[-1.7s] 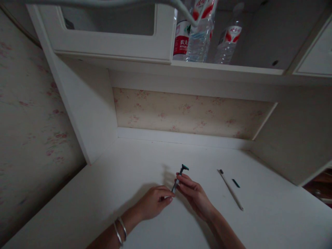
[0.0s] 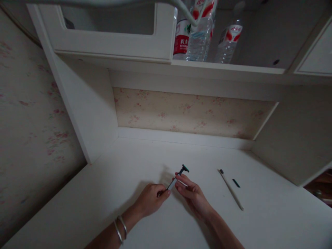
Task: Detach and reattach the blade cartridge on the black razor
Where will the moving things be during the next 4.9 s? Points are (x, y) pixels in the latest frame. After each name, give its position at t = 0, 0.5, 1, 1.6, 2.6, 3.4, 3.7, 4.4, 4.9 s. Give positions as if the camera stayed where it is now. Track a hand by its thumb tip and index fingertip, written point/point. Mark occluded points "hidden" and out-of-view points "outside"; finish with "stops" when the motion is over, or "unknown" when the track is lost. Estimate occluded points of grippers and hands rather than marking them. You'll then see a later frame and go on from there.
black and grey razor handle: (174, 182) (173, 181) (155, 165) (134, 165) stops
green razor blade cartridge: (186, 168) (185, 167) (162, 154) (135, 155) (139, 155) (133, 154) stops
white toothbrush: (231, 190) (231, 190) (231, 190) hidden (140, 167) stops
small dark green spare cartridge: (236, 183) (236, 183) (236, 183) (236, 183) (236, 183) (236, 183) (236, 183) (235, 181) (178, 165)
left hand: (170, 191)/(164, 201) (168, 190)/(165, 197) (151, 172)/(150, 178) (134, 172)/(132, 177) (129, 171)/(128, 170) (129, 170)/(128, 175) (128, 170)/(128, 176) (139, 171)/(137, 173) (140, 174)/(140, 171)
right hand: (180, 188)/(177, 177) (180, 190)/(177, 177) (212, 176)/(210, 173) unknown

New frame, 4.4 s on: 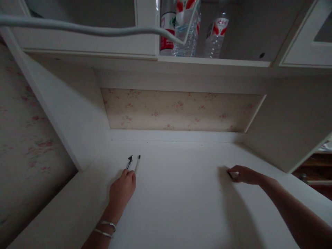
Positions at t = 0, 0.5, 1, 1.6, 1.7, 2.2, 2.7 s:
small dark green spare cartridge: (230, 175) (174, 165) (143, 165) (141, 165) (141, 166) stops
left hand: (134, 174)/(132, 176) (136, 178)/(135, 174) (134, 178)/(133, 176) (133, 178)/(133, 177) (132, 178)/(132, 176) (134, 176)/(133, 173) (155, 192)/(159, 191)
right hand: (236, 179)/(228, 172) (176, 170)/(174, 164) (142, 171)/(144, 165) (141, 171)/(142, 166) (140, 171)/(142, 166) (142, 172)/(143, 164) (161, 196)/(157, 197)

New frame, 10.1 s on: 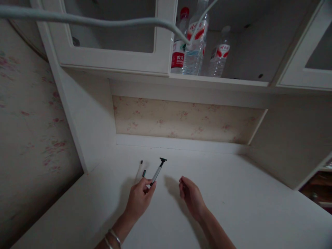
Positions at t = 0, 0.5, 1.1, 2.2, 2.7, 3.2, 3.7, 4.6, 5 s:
black and grey razor handle: (156, 174) (170, 190) (168, 204) (164, 208) (165, 208) (167, 208) (169, 208) (172, 198) (173, 195)
green razor blade cartridge: (163, 159) (177, 170) (162, 182) (162, 185) (162, 185) (162, 185) (162, 185) (158, 180) (158, 181)
left hand: (155, 184)/(153, 184) (169, 204)/(169, 200) (156, 184)/(162, 178) (159, 187)/(163, 181) (159, 186)/(163, 181) (159, 187)/(163, 182) (159, 188)/(163, 182) (154, 179)/(157, 176) (156, 182)/(159, 177)
right hand: (181, 177)/(179, 184) (175, 180)/(171, 180) (167, 187)/(162, 194) (164, 191)/(158, 198) (164, 191)/(158, 199) (165, 190)/(162, 199) (166, 191)/(164, 202) (168, 191)/(166, 185) (170, 186)/(171, 184)

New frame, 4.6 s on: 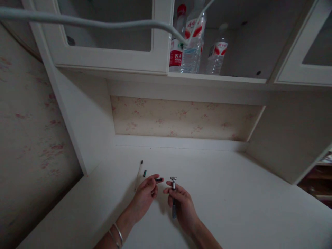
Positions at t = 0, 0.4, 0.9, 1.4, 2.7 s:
black and grey razor handle: (174, 198) (175, 194) (185, 180) stops
green razor blade cartridge: (159, 180) (160, 181) (164, 187) (166, 189) (166, 190)
left hand: (155, 179)/(158, 176) (157, 182)/(160, 177) (166, 191)/(163, 180) (167, 193)/(165, 183) (166, 196)/(164, 182)
right hand: (170, 190)/(167, 184) (171, 185)/(172, 183) (186, 181)/(184, 177) (186, 181)/(185, 185) (169, 188)/(168, 194)

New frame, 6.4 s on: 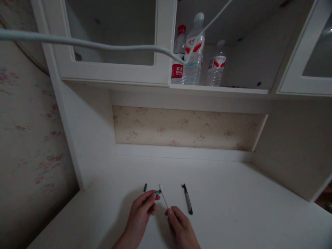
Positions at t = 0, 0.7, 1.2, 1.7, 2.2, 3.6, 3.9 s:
white toothbrush: (167, 205) (165, 206) (167, 205) (162, 210) (168, 204) (162, 212) (162, 213)
right hand: (168, 209)/(165, 220) (167, 211)/(166, 222) (168, 209)/(168, 221) (166, 211)/(167, 224) (168, 210)/(169, 222) (166, 213)/(168, 226) (166, 214)/(167, 226)

